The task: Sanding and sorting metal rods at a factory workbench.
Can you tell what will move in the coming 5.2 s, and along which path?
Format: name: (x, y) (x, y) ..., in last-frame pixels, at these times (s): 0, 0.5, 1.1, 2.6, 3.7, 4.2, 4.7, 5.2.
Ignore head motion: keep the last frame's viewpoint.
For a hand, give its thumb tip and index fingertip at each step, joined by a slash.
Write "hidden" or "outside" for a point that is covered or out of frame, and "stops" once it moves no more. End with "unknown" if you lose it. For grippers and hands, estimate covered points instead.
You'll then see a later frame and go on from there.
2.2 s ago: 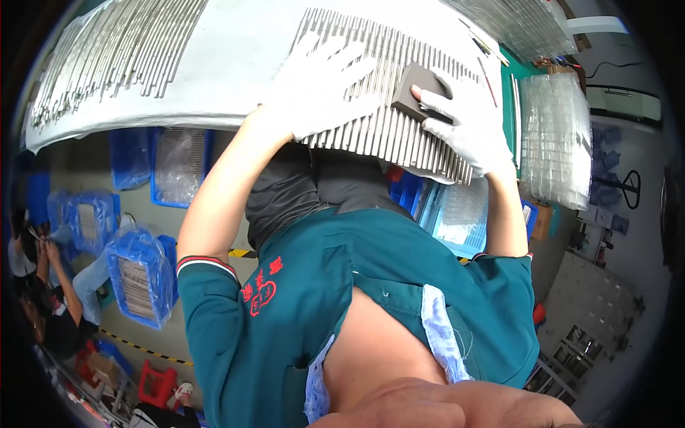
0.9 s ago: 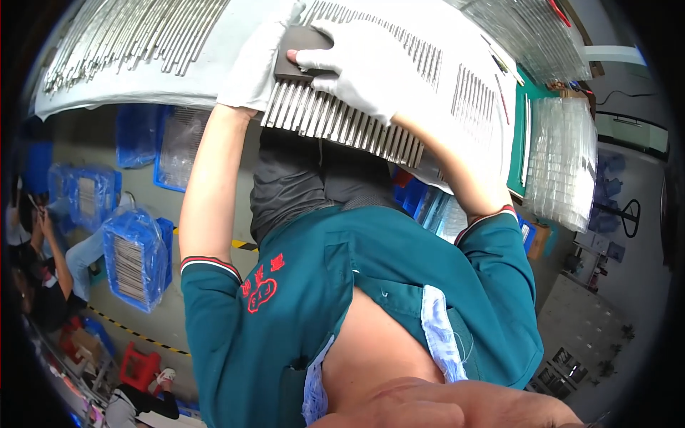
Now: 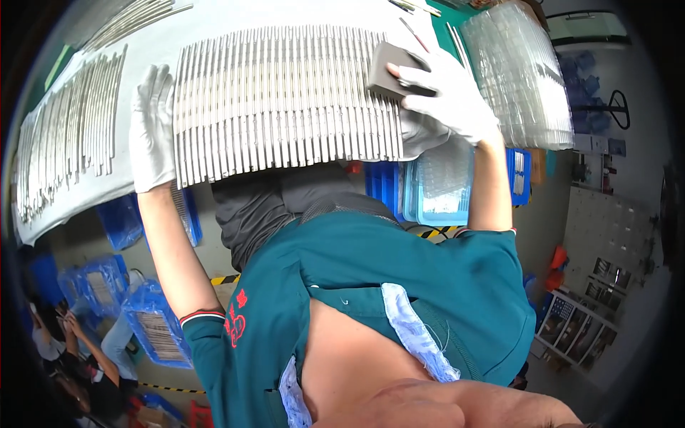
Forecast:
dark grey sanding block: (393, 72) (396, 80) (362, 54) (359, 63) (363, 88) (330, 82) (272, 90) (216, 95)
row of shiny metal rods: (287, 98) (290, 99) (304, 90) (313, 98) (299, 98) (285, 99) (268, 103) (262, 108)
left hand: (132, 91)/(156, 68) (129, 90)/(153, 70) (244, 114)/(224, 80) (288, 133)/(262, 76) (259, 135)/(240, 94) (217, 128)/(186, 91) (229, 150)/(191, 100) (235, 149)/(195, 96)
right hand: (406, 106)/(388, 74) (404, 109)/(389, 79) (379, 64)/(379, 14) (376, 99)/(360, 68) (377, 111)/(355, 87) (351, 109)/(331, 79) (293, 115)/(271, 93) (250, 115)/(229, 97)

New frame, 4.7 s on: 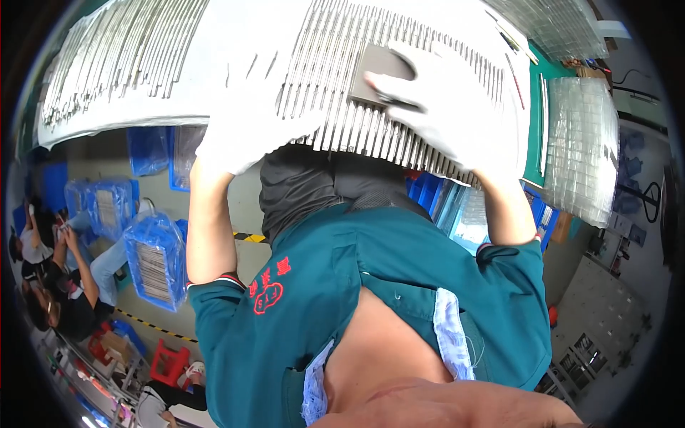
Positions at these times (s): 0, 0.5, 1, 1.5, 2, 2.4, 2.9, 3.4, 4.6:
dark grey sanding block: (380, 75) (319, 57) (489, 56) (515, 32) (513, 27) (523, 30) (495, 33) (501, 37) hidden
row of shiny metal rods: (369, 86) (362, 88) (377, 85) (397, 93) (389, 91) (395, 92) (403, 99) (393, 98) (400, 102)
left hand: (309, 116)/(285, 51) (317, 118)/(293, 48) (311, 112)/(287, 47) (399, 23)/outside (347, 17)/outside (362, 18)/outside (439, 56)/(435, 21) (381, 36)/outside (469, 80)/(476, 46)
right hand: (392, 107)/(378, 78) (348, 90)/(332, 64) (490, 83)/(499, 44) (514, 34)/(530, 23) (511, 30)/(527, 22) (526, 34)/(538, 27) (501, 27)/(522, 17) (514, 29)/(527, 20) (531, 32)/(541, 28)

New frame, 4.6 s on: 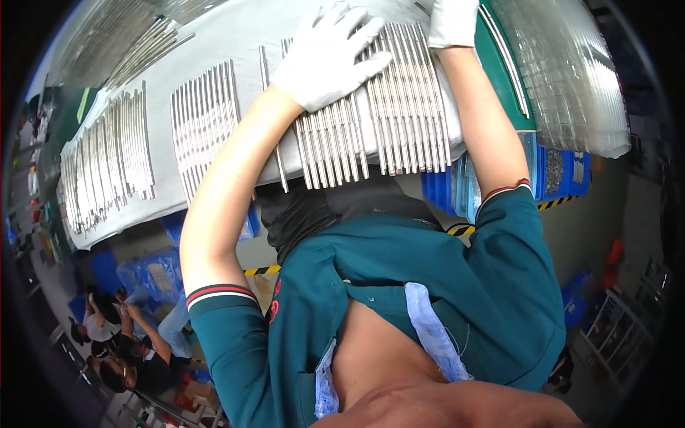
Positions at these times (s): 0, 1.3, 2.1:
row of shiny metal rods: (326, 118) (294, 109) (274, 118)
left hand: (383, 57)/(376, 16) (440, 101)/(440, 57) (418, 177)/(428, 131)

